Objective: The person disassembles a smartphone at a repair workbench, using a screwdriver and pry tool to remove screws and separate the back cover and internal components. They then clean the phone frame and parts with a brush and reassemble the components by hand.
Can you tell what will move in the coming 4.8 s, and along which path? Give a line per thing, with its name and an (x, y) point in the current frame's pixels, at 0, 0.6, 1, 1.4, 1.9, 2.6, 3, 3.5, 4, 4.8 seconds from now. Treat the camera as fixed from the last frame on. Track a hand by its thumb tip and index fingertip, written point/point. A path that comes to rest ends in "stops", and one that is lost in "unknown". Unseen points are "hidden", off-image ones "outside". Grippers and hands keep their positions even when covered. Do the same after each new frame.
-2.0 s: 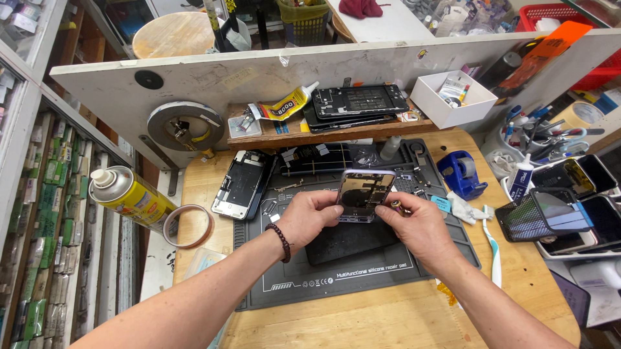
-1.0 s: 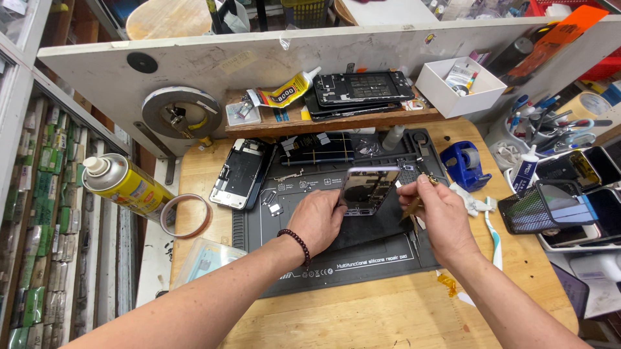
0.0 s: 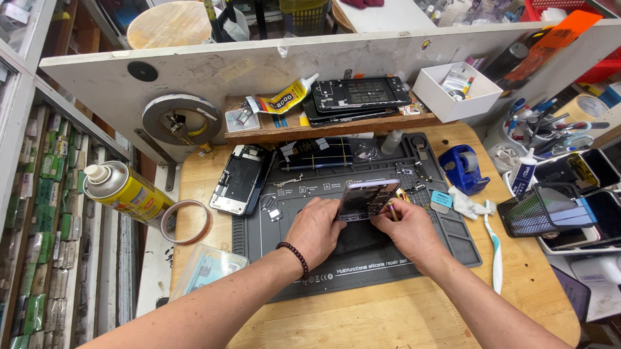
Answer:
purple phone housing: (367, 200) (367, 198) (367, 199) (368, 199) (357, 192) (365, 184) (363, 186) (352, 199) (356, 197) (352, 186)
gold precision screwdriver: (392, 210) (391, 211) (391, 212) (392, 212) (408, 201) (414, 172) (413, 176) (399, 206) (396, 214) (389, 211)
left hand: (341, 221)/(343, 216) (337, 219)/(344, 214) (337, 220)/(344, 213) (344, 220)/(344, 212) (358, 202)/(354, 200) (354, 174)/(349, 183) (354, 180)/(348, 187) (345, 207)/(346, 211) (347, 217)/(355, 207) (343, 206)/(352, 199)
right hand: (371, 218)/(373, 219) (371, 218)/(375, 221) (370, 218)/(375, 221) (369, 218)/(376, 222) (392, 213)/(388, 197) (396, 166)/(396, 177) (396, 174)/(395, 183) (380, 214)/(378, 202) (380, 219)/(375, 213) (392, 196)/(384, 211)

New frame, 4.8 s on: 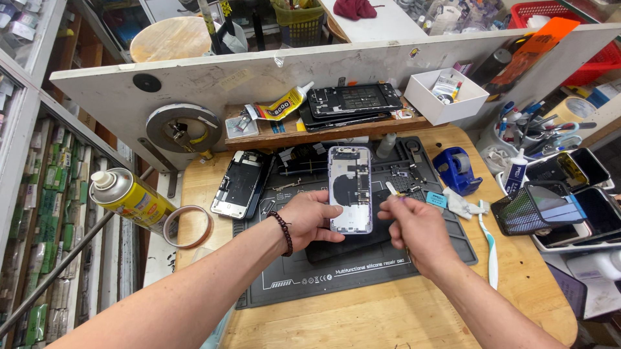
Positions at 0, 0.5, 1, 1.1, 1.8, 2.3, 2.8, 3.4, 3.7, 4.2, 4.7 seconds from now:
purple phone housing: (350, 190) (347, 188) (348, 188) (347, 188) (347, 187) (346, 187) (346, 187) (348, 203) stops
gold precision screwdriver: (387, 213) (383, 212) (391, 211) (391, 211) (391, 212) (391, 212) (391, 207) (378, 212) stops
left hand: (341, 209)/(350, 203) (337, 208)/(345, 203) (337, 205)/(344, 203) (337, 205)/(344, 202) (337, 205)/(345, 201) (336, 205)/(343, 200) (336, 208)/(343, 199) (348, 212)/(345, 212) (346, 216)/(344, 210) (350, 217)/(348, 210) (352, 218)/(348, 210)
right hand: (389, 199)/(382, 213) (402, 190)/(385, 205) (387, 203)/(384, 208) (387, 204)/(385, 208) (388, 205)/(384, 210) (387, 204)/(386, 209) (394, 198)/(390, 204) (362, 217)/(362, 216) (356, 216)/(359, 217) stops

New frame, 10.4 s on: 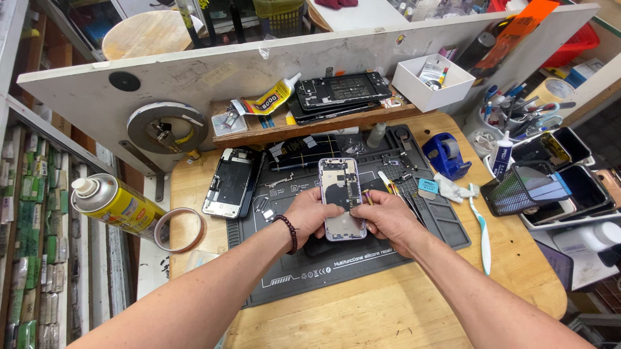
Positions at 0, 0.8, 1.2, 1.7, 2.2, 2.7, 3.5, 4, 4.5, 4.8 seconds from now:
purple phone housing: (342, 199) (340, 200) (341, 199) (345, 196) (343, 192) (339, 193) (336, 176) (323, 169) stops
gold precision screwdriver: (369, 199) (370, 198) (371, 199) (375, 194) (379, 199) (405, 209) (452, 228) stops
white and teal toothbrush: (483, 229) (483, 229) (483, 229) (483, 229) (483, 229) (483, 229) (459, 166) (362, 163) (349, 171) (351, 156)
left hand: (342, 209)/(341, 204) (334, 202)/(337, 203) (321, 178)/(338, 197) (322, 187)/(334, 193) (326, 185)/(337, 190) (340, 200)/(344, 192) (333, 173)/(342, 172) (321, 164)/(334, 162) (319, 165)/(331, 162) (316, 164)/(327, 161)
right hand: (354, 210)/(354, 209) (352, 211)/(354, 209) (351, 211)/(352, 206) (359, 202)/(359, 203) (359, 204)/(355, 202) (421, 193)/(420, 197) (459, 176)/(456, 161) (379, 187)/(361, 150) (372, 199)/(349, 160) (377, 182)/(354, 145)

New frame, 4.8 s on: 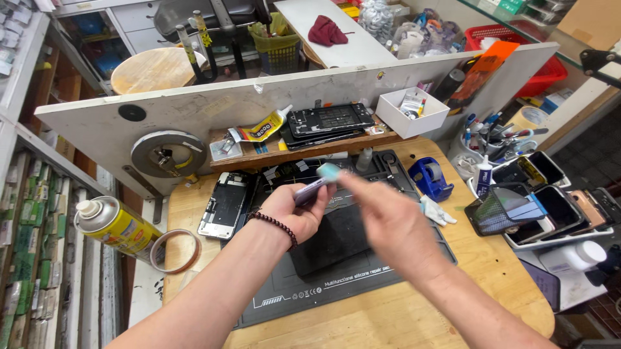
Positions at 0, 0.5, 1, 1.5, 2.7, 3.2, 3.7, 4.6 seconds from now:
purple phone housing: (313, 190) (316, 192) (313, 198) (300, 172) (304, 164) (310, 162) (302, 158) (293, 173)
white and teal toothbrush: (340, 178) (345, 179) (402, 195) (362, 216) (347, 200) (359, 200) (342, 201) (354, 200)
left hand: (309, 187)/(320, 184) (315, 185)/(323, 184) (315, 191)/(325, 193) (308, 178)/(314, 176) (308, 176)/(316, 174) (313, 178)/(322, 176) (309, 175)/(316, 175) (301, 179)/(306, 180)
right hand: (364, 202)/(342, 169) (366, 202)/(351, 171) (393, 202)/(386, 193) (363, 231)/(354, 202) (360, 217)/(349, 193) (367, 218)/(357, 192) (354, 216)/(343, 191) (362, 214)/(353, 190)

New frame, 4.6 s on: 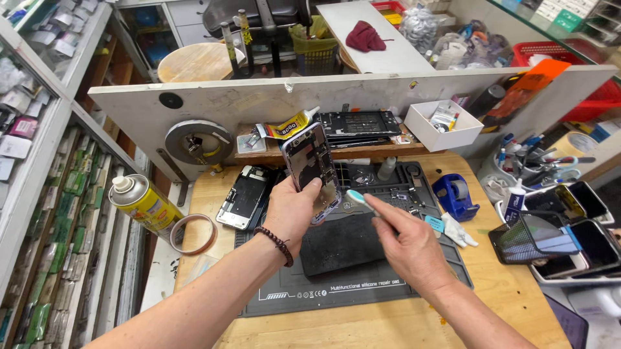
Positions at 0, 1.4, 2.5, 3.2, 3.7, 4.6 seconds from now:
white and teal toothbrush: (370, 207) (365, 217) (351, 227) (356, 221) (380, 216) (374, 219)
right hand: (376, 221)/(370, 196) (374, 235)/(370, 212) (360, 242)/(352, 216) (368, 233)/(359, 210) (381, 230)/(377, 206) (379, 232)/(375, 212)

